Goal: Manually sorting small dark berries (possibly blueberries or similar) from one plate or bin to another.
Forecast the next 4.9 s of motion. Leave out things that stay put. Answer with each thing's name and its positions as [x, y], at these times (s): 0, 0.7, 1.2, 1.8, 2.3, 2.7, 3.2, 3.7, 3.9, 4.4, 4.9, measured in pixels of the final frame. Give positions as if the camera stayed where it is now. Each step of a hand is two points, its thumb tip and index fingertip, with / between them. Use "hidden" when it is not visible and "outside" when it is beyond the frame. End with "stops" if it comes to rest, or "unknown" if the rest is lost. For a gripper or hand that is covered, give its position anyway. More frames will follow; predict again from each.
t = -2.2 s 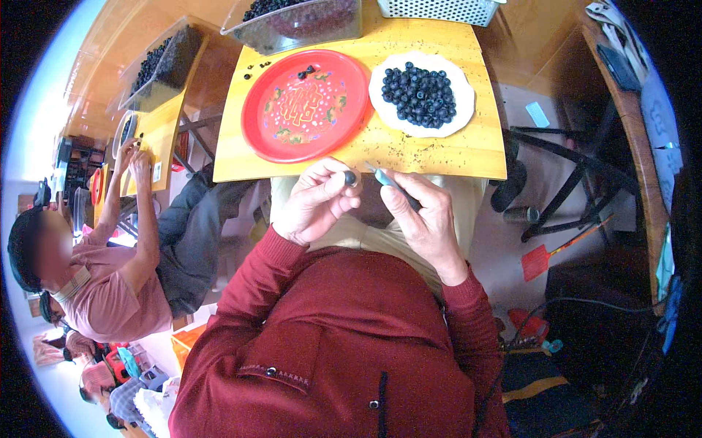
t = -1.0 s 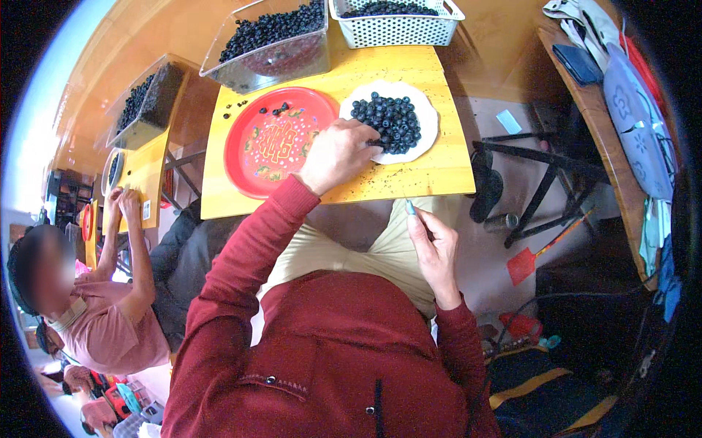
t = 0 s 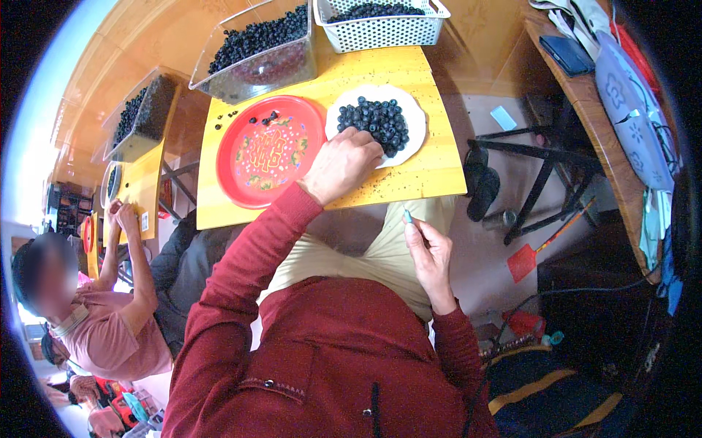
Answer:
small teal-handled knife: [409, 219] [410, 218] [410, 219] [384, 203] [330, 207] [324, 211] [328, 214] [339, 198] [326, 209] [338, 198] [363, 195]
dark berry: hidden hidden hidden [323, 176] [296, 193] [300, 199] [304, 204] [298, 213] [303, 215] [309, 225] [273, 146]
left hand: [376, 162]/[375, 158] [377, 167]/[377, 161] [373, 170]/[377, 161] [311, 182]/[315, 172] [282, 195]/[290, 187] [287, 202]/[295, 190] [291, 205]/[298, 196] [286, 215]/[291, 209] [292, 216]/[296, 209] [297, 230]/[305, 221] [273, 152]/[270, 146]
right hand: [410, 226]/[404, 215] [410, 225]/[404, 218] [409, 230]/[404, 222] [384, 213]/[379, 203] [326, 214]/[331, 200] [322, 218]/[325, 201] [329, 221]/[332, 204] [338, 207]/[341, 192] [319, 221]/[325, 200] [329, 207]/[325, 199] [353, 203]/[353, 199]

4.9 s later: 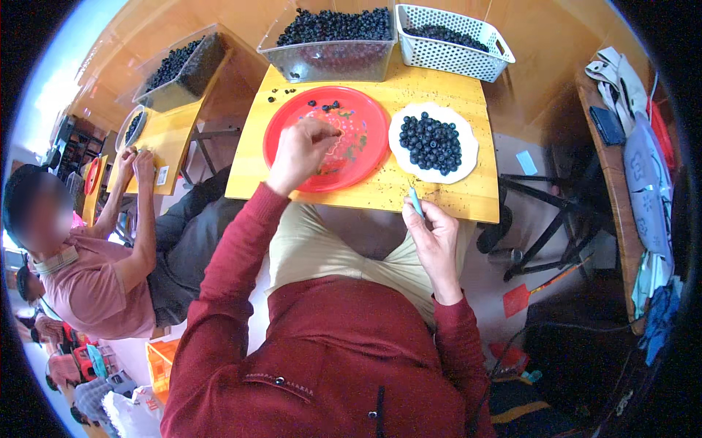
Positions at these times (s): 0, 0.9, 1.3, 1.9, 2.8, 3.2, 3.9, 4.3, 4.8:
small teal-handled knife: [416, 203] [445, 224] [448, 227] [446, 215] [420, 207] [409, 210] [404, 215] [407, 212] [402, 199]
dark berry: hidden hidden hidden [409, 156] [356, 190] [337, 197] [327, 186] [339, 188] [340, 182]
left hand: [334, 140]/[331, 132] [401, 147]/[404, 135] [398, 148]/[398, 139] [406, 161]/[407, 157] [346, 194]/[353, 181] [329, 201]/[337, 187] [316, 188]/[324, 177] [328, 192]/[336, 181] [329, 182]/[335, 173]
right hand: [407, 208]/[404, 205] [435, 228]/[433, 224] [437, 230]/[435, 225] [435, 219]/[432, 213] [407, 213]/[407, 211] [396, 216]/[397, 214] [389, 221]/[393, 217] [395, 214]/[397, 212] [390, 201]/[391, 197]

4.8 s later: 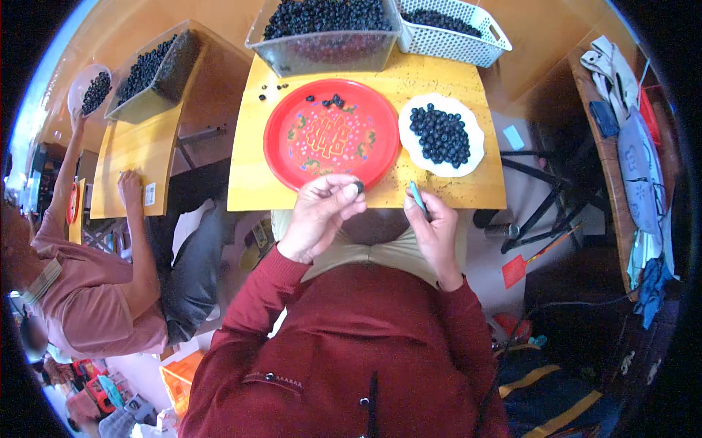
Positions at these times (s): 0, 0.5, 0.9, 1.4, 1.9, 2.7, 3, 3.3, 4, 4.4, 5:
small teal-handled knife: [418, 197] [391, 186] [396, 179] [391, 199] [399, 203] [425, 200] [416, 203] [434, 194] [465, 203] [478, 212] [478, 219]
dark berry: [359, 187] [366, 186] [370, 191] [374, 187] [381, 190] [393, 197] [404, 205] [412, 211] [334, 152] [331, 116] [331, 116]
left hand: [348, 188]/[352, 179] [352, 188]/[360, 178] [357, 189]/[365, 182] [357, 186]/[366, 179] [365, 186]/[373, 181] [377, 194]/[385, 189] [390, 201]/[398, 197] [396, 207]/[403, 204] [331, 154]/[331, 149] [412, 161]/[412, 150] [427, 171]/[424, 157]
right hand: [407, 200]/[406, 195] [379, 193]/[380, 179] [384, 190]/[380, 183] [389, 207]/[392, 187] [398, 210]/[402, 189] [424, 206]/[421, 191] [409, 214]/[409, 201] [427, 205]/[417, 202] [456, 205]/[451, 202] [470, 213]/[466, 209] [469, 220]/[466, 216]

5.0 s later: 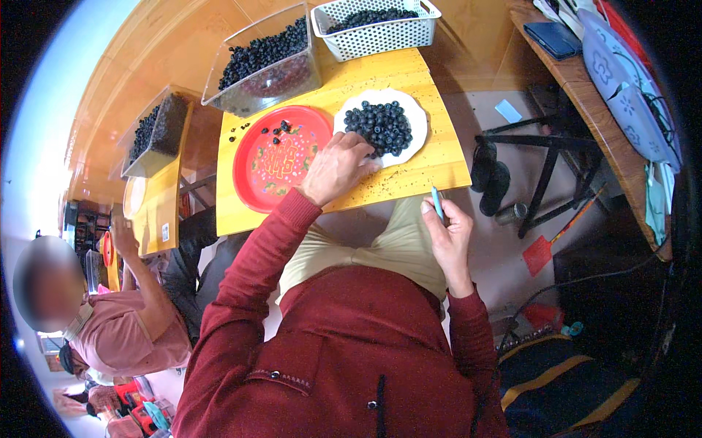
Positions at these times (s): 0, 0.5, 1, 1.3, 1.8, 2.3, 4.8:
small teal-handled knife: [437, 203] [436, 204] [434, 203] [409, 197] [361, 207] [355, 212] [424, 211]
dark berry: hidden [375, 161] [367, 165] [354, 182] [341, 193] [337, 199] [271, 169]
left hand: [373, 166]/[369, 154] [370, 171]/[372, 157] [366, 174]/[363, 166] [344, 184]/[350, 177] [328, 195]/[336, 190] [324, 200]/[332, 198] [367, 169]/[365, 151]
right hand: [424, 206]/[424, 203] [425, 207]/[424, 204] [422, 207]/[421, 202] [396, 202]/[396, 198] [360, 212]/[362, 200] [355, 220]/[357, 205] [425, 219]/[424, 209]

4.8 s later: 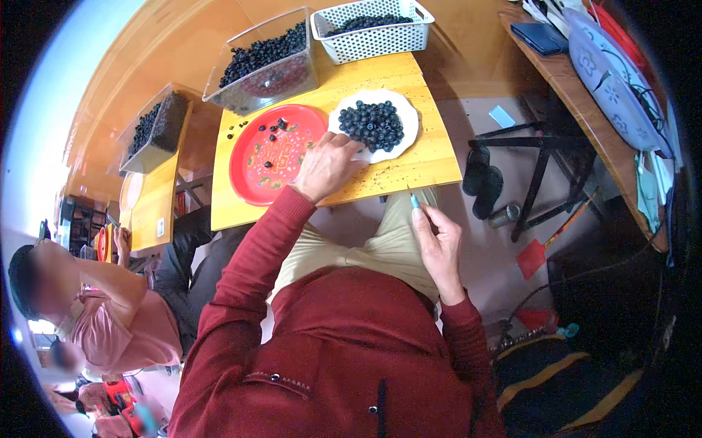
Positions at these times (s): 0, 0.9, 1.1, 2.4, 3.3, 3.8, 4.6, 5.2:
small teal-handled knife: [416, 204] [407, 197] [388, 190] [378, 191] [365, 216] [367, 221] [368, 226] [379, 220]
dark berry: hidden [367, 186] [364, 196] [355, 205] [349, 209] [347, 214] [345, 215] [314, 192]
left hand: [361, 165]/[359, 147] [366, 194]/[364, 183] [363, 205]/[363, 193] [354, 215]/[350, 201] [347, 216]/[342, 206] [347, 221]/[342, 209] [345, 224]/[340, 212] [316, 197]/[310, 191]
right hand: [417, 211]/[416, 203] [393, 199]/[390, 199] [371, 195]/[366, 197] [362, 201]/[358, 202] [362, 223]/[364, 209] [365, 229]/[368, 216] [367, 233]/[369, 214] [377, 228]/[377, 213]

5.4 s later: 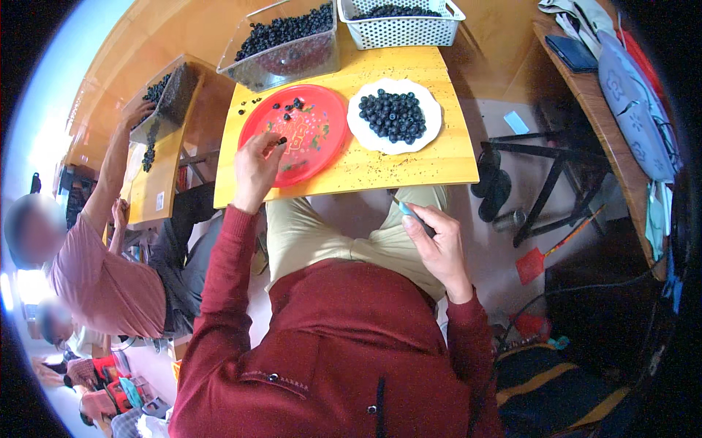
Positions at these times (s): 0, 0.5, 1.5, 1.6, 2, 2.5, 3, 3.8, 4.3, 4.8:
small teal-handled knife: [409, 212] [428, 217] [429, 222] [430, 222] [429, 222] [433, 224] [435, 196] [361, 191] [349, 196] [363, 179]
dark berry: [282, 140] [296, 131] stops
dark berry: hidden hidden hidden hidden hidden [406, 148] [374, 158] [339, 177] [329, 184] [315, 199]
left hand: [283, 147]/[280, 139] [399, 152]/[399, 137] [408, 159]/[408, 148] [413, 157]/[409, 143] [410, 158]/[407, 144] [406, 158]/[407, 147] [366, 159]/[371, 151] [326, 179]/[336, 172] [317, 186]/[323, 180] [304, 194]/[312, 189]
right hand: [406, 219]/[407, 206] [426, 224]/[427, 214] [429, 229]/[428, 221] [430, 230]/[429, 221] [429, 230]/[428, 222] [432, 231]/[430, 223] [433, 207]/[430, 200] [357, 201]/[364, 185] [345, 204]/[349, 189] [362, 188]/[365, 174]

